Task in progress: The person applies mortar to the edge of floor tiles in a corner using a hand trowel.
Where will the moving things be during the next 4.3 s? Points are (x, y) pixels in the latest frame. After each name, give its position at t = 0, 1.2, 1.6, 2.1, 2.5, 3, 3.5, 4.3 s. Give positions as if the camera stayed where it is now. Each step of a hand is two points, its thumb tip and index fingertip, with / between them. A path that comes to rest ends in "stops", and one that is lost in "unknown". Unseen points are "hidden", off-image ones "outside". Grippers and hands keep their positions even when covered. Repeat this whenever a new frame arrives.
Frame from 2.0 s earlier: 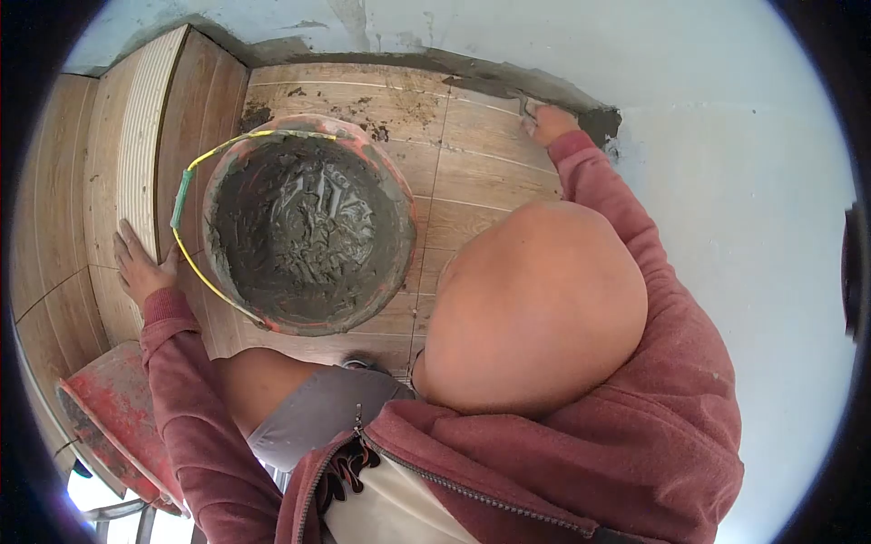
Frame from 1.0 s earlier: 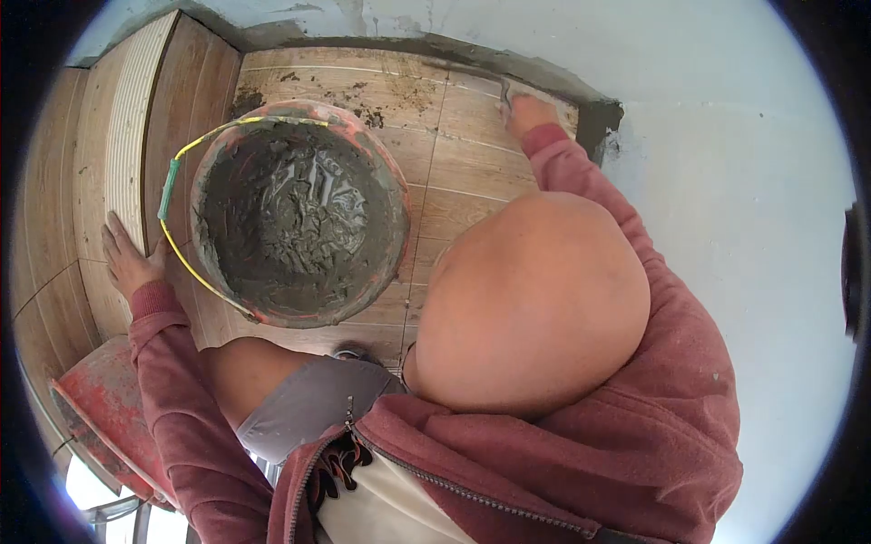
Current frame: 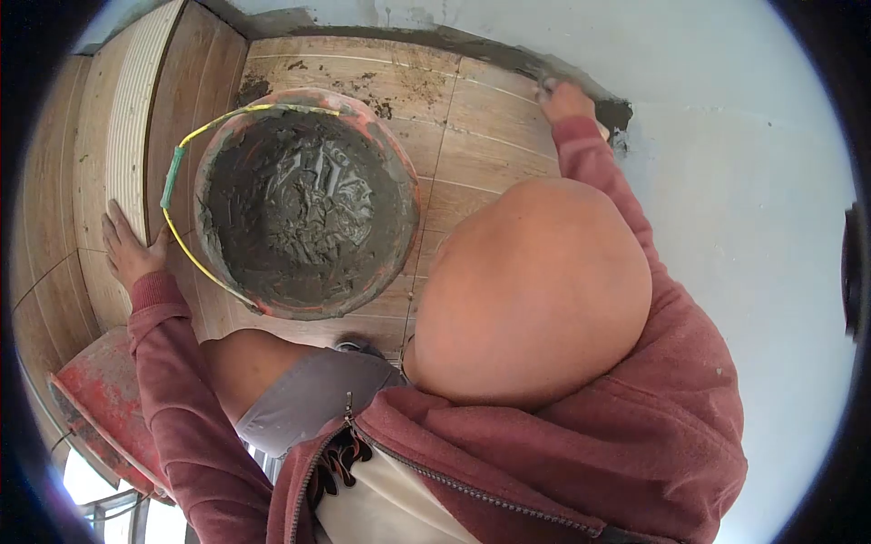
hand trowel with wooden handle: (538, 82) (522, 81) (542, 89) (513, 81) (498, 72) (480, 64) (455, 54) (327, 188)
right hand: (536, 92)/(547, 90) (516, 109)/(530, 107) (537, 104)/(549, 99) (515, 101)/(527, 95) (499, 89)/(510, 85) (477, 85)/(491, 80) (460, 78)/(468, 63) (343, 181)/(335, 178)

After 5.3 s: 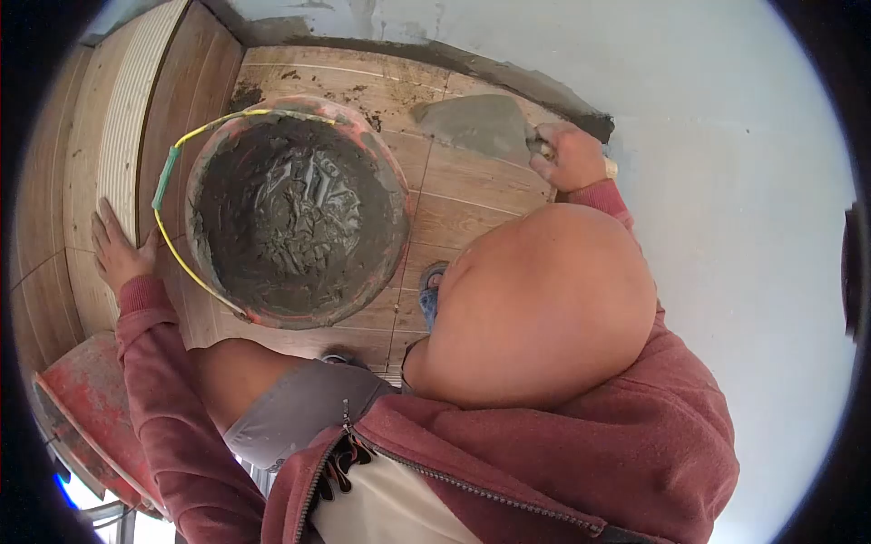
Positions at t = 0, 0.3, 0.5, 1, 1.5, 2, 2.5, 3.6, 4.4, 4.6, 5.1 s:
hand trowel with wooden handle: (514, 133) (533, 102) (535, 97) (535, 103) (542, 94) (535, 100) (536, 107) (524, 98) (521, 103) (532, 99) (517, 98)
right hand: (537, 160)/(540, 142) (550, 130)/(556, 124) (550, 113)/(557, 110) (540, 118)/(550, 113) (550, 104)/(559, 101) (534, 120)/(543, 116) (540, 129)/(550, 125) (527, 113)/(536, 111) (522, 120)/(532, 114) (530, 116)/(539, 109) (515, 117)/(525, 114)

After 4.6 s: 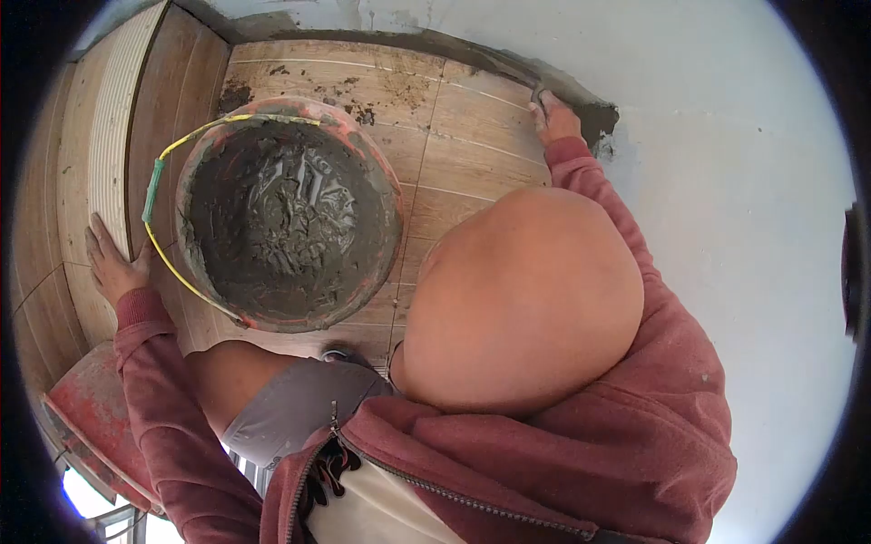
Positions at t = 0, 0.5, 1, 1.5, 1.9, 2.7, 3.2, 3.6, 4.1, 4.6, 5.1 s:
hand trowel with wooden handle: (532, 88) (509, 89) (468, 80) (447, 61) (396, 51) (448, 136) (421, 21) (375, 33) (352, 262) (340, 255) (340, 255)
right hand: (529, 106)/(540, 98) (514, 107)/(524, 104) (482, 103)/(489, 94) (461, 82)/(469, 71) (412, 73)/(418, 61) (452, 180)/(461, 174) (408, 106)/(417, 38) (351, 158)/(344, 107) (402, 334)/(377, 301) (606, 161)/(624, 136) (558, 226)/(561, 207)

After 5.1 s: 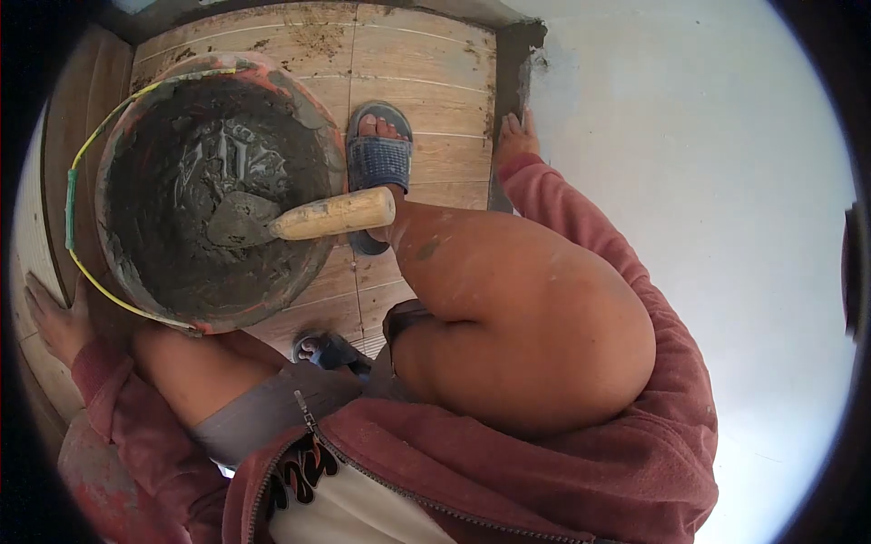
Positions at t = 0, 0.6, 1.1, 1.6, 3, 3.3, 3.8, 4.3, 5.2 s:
hand trowel with wooden handle: (283, 224) (283, 224) (283, 224) (261, 217) (262, 165) (272, 179) (287, 186) (272, 175) (483, 43)
right hand: (505, 144)/(504, 126) (496, 131)/(496, 111) (431, 103)/(438, 109) (309, 248)/(304, 221) (237, 178)/(247, 172) (249, 184)/(260, 179) (253, 190)/(263, 185) (248, 178)/(258, 172) (509, 73)/(509, 61)

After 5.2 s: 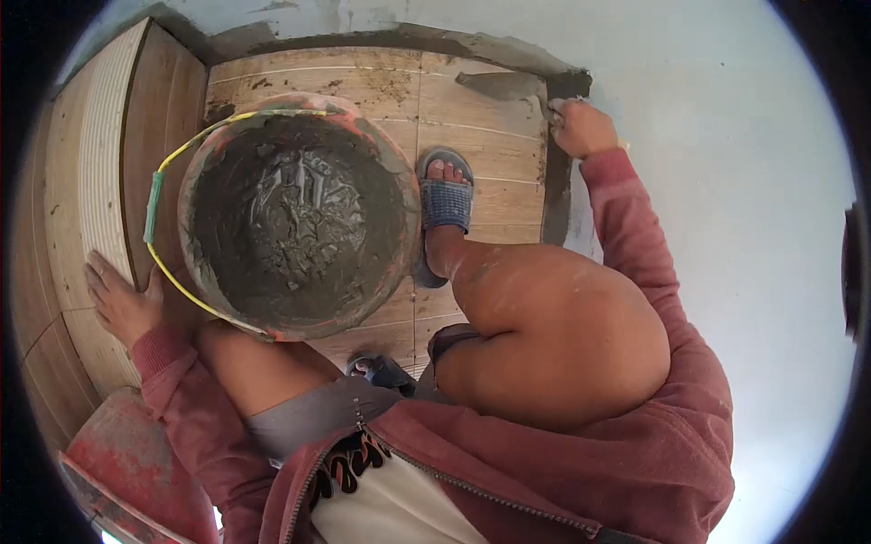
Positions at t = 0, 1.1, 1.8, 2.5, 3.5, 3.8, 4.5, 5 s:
hand trowel with wooden handle: (536, 95) (536, 76) (532, 68) (538, 71) (526, 73) (517, 66) (518, 68) (506, 69)
right hand: (560, 126)/(559, 115) (552, 92)/(550, 83) (546, 80)/(554, 75) (552, 86)/(563, 77) (529, 85)/(543, 77) (524, 81)/(533, 76) (523, 84)/(531, 78) (508, 85)/(515, 78)

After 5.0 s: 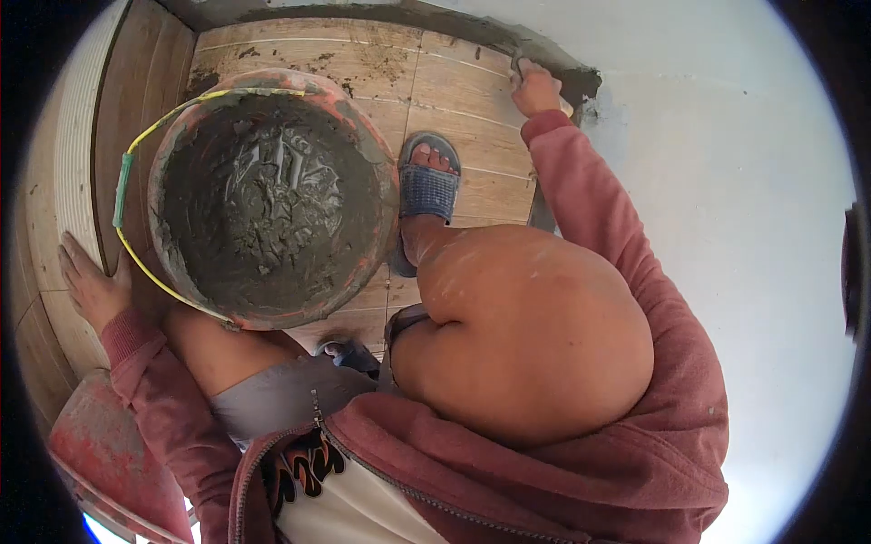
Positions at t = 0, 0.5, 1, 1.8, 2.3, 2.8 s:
hand trowel with wooden handle: (512, 58) (484, 44) (490, 34) (359, 155) (384, 216) (455, 154)
orange mortar bucket with yellow handle: (274, 200) (274, 200) (274, 200) (292, 194) (301, 192) (298, 186)
left hand: (108, 248)/(64, 230) (110, 247)/(65, 231) (159, 285)/(118, 274) (215, 288)/(178, 243) (246, 283)/(192, 235) (209, 288)/(186, 244)
right hand: (512, 75)/(519, 69) (487, 64)/(498, 59) (482, 77)/(486, 61) (382, 135)/(389, 131) (394, 190)/(391, 189) (478, 177)/(473, 151)

